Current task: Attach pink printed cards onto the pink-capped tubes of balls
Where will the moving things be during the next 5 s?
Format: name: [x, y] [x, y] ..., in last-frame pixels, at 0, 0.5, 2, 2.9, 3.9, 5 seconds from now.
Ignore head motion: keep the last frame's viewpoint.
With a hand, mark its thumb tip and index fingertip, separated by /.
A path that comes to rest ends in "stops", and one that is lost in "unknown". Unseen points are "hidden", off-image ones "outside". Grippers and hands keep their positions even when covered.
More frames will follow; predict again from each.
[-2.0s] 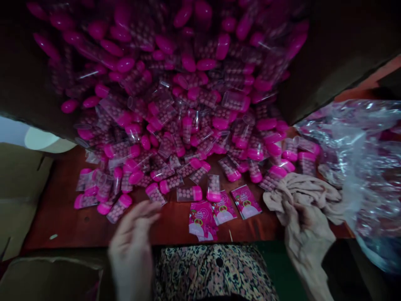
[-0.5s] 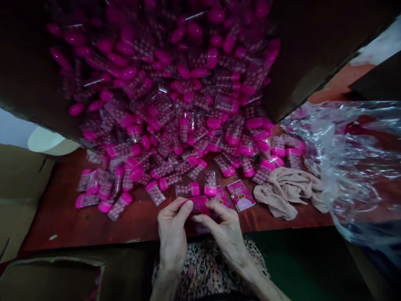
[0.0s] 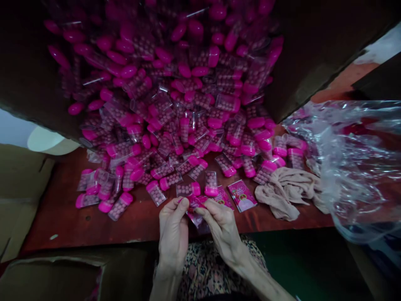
pink printed card sleeve: [196, 205] [186, 200] [177, 195] [180, 190] [179, 184] [180, 161]
pink-capped tube of balls: [211, 183] [211, 183] [204, 187] [202, 200] [199, 198] [195, 176]
left hand: [188, 198]/[185, 199] [180, 194]/[178, 193] [171, 194]/[168, 193] [173, 187]/[169, 191] [185, 184]/[182, 183] [185, 165]/[192, 172]
right hand: [200, 206]/[197, 218] [193, 201]/[193, 215] [211, 190]/[210, 183] [197, 207]/[205, 209] [199, 204]/[203, 203] [193, 182]/[193, 183]

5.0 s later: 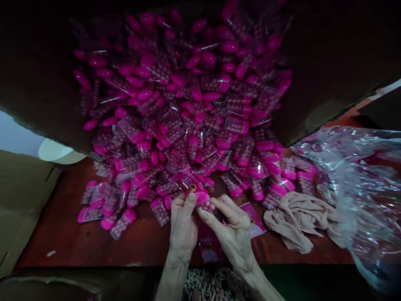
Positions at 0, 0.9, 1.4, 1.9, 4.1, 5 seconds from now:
pink-capped tube of balls: [205, 201] [199, 205] [197, 204] [198, 205] hidden hidden
left hand: [196, 192]/[202, 197] [197, 198]/[199, 204] [190, 197]/[194, 200] [195, 201]/[198, 201] [170, 223]/[169, 216] [161, 232]/[167, 228]
right hand: [202, 208]/[202, 209] [197, 214]/[197, 218] [196, 214]/[194, 214] [198, 213]/[197, 212] [279, 208]/[279, 219] unknown

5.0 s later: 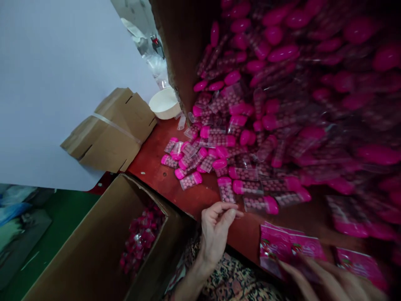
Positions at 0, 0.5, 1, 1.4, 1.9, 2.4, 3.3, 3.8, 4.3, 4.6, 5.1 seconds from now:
pink printed card sleeve: [276, 248] [281, 239] [298, 241] [287, 235] [279, 225] [278, 216] [260, 201] [267, 200] [274, 205] [269, 196] [275, 198]
pink-capped tube of balls: [345, 216] [345, 216] [345, 216] [345, 216] [345, 216] [346, 210] [301, 218] [289, 225] [285, 230] stops
left hand: [233, 208]/[238, 208] [239, 208]/[243, 208] [291, 230]/[294, 232] [286, 222]/[277, 228] [288, 227]/[289, 226] [278, 206]/[270, 204] [255, 191]/[248, 189] [259, 188]/[256, 189] [269, 191]/[264, 193] [292, 206]/[276, 197] [296, 210]/[285, 201]

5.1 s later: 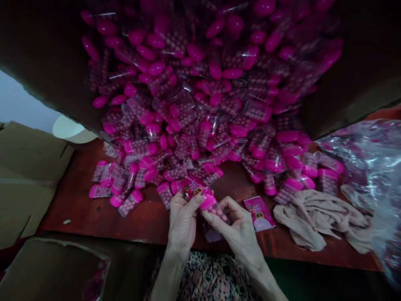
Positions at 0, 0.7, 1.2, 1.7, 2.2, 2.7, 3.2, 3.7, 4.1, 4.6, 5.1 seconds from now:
pink printed card sleeve: [194, 188] [195, 188] [196, 190] [199, 191] [191, 189] [188, 190] [189, 188] [187, 190] [187, 193] [197, 196] [178, 203]
pink-capped tube of balls: [214, 208] [213, 209] [213, 209] [212, 210] [207, 202] [203, 204] [205, 201] [203, 202] [201, 203] [205, 202] [188, 205]
left hand: [203, 193]/[199, 188] [200, 196]/[210, 196] [205, 196]/[212, 198] [209, 199]/[213, 204] [201, 194]/[205, 199] [195, 192]/[205, 197] [195, 187]/[203, 193] [195, 188]/[203, 191] [187, 191]/[201, 194] [208, 197]/[216, 198] [183, 202]/[191, 209]
right hand: [206, 212]/[218, 218] [204, 213]/[213, 218] [206, 213]/[217, 219] [206, 212]/[216, 219] [209, 214]/[209, 204] [204, 215]/[205, 210] [205, 211]/[202, 205] [207, 215]/[202, 205] [207, 218]/[201, 206] [204, 217]/[204, 200] [199, 222]/[203, 210]

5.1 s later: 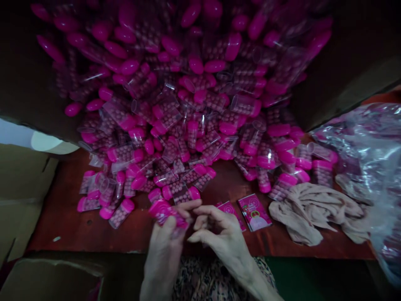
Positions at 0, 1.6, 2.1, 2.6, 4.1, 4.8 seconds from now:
pink printed card sleeve: hidden [208, 229] [208, 229] [208, 229] [209, 224] [202, 222]
right hand: [191, 231]/[194, 217] [233, 219]/[227, 212] [298, 218]/[294, 207] [306, 219]/[300, 209] [210, 233]/[213, 219] [211, 229]/[208, 214]

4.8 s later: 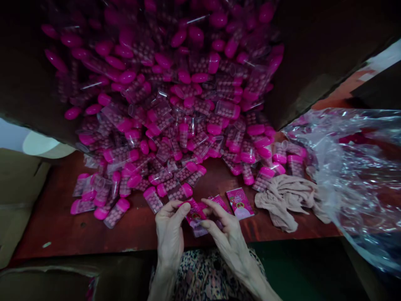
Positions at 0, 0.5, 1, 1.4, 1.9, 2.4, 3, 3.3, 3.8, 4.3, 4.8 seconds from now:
pink printed card sleeve: [194, 212] [188, 206] [173, 205] [181, 192] [184, 186] [183, 188] [186, 184] [191, 184] [191, 183] [191, 182] [197, 184]
pink-capped tube of balls: [195, 175] [195, 175] [203, 174] [211, 172] [216, 200] [206, 206] [210, 203] [212, 200] [209, 202] [210, 202] [212, 202]
left hand: [190, 204]/[185, 205] [192, 207]/[189, 204] [173, 199]/[170, 199] [181, 185]/[177, 182] [182, 178]/[179, 178] [181, 180]/[176, 182] [185, 183]/[182, 185] [194, 183]/[191, 182] [193, 182]/[189, 182] [200, 187]/[196, 182] [204, 189]/[205, 191]
right hand: [202, 217]/[199, 205] [201, 212]/[194, 214] [200, 183]/[198, 181] [214, 177]/[217, 168] [213, 209]/[218, 202] [204, 216]/[207, 210] [207, 212]/[212, 206] [211, 209]/[215, 202] [209, 211]/[209, 207] [209, 211]/[210, 205] [210, 210]/[211, 202]

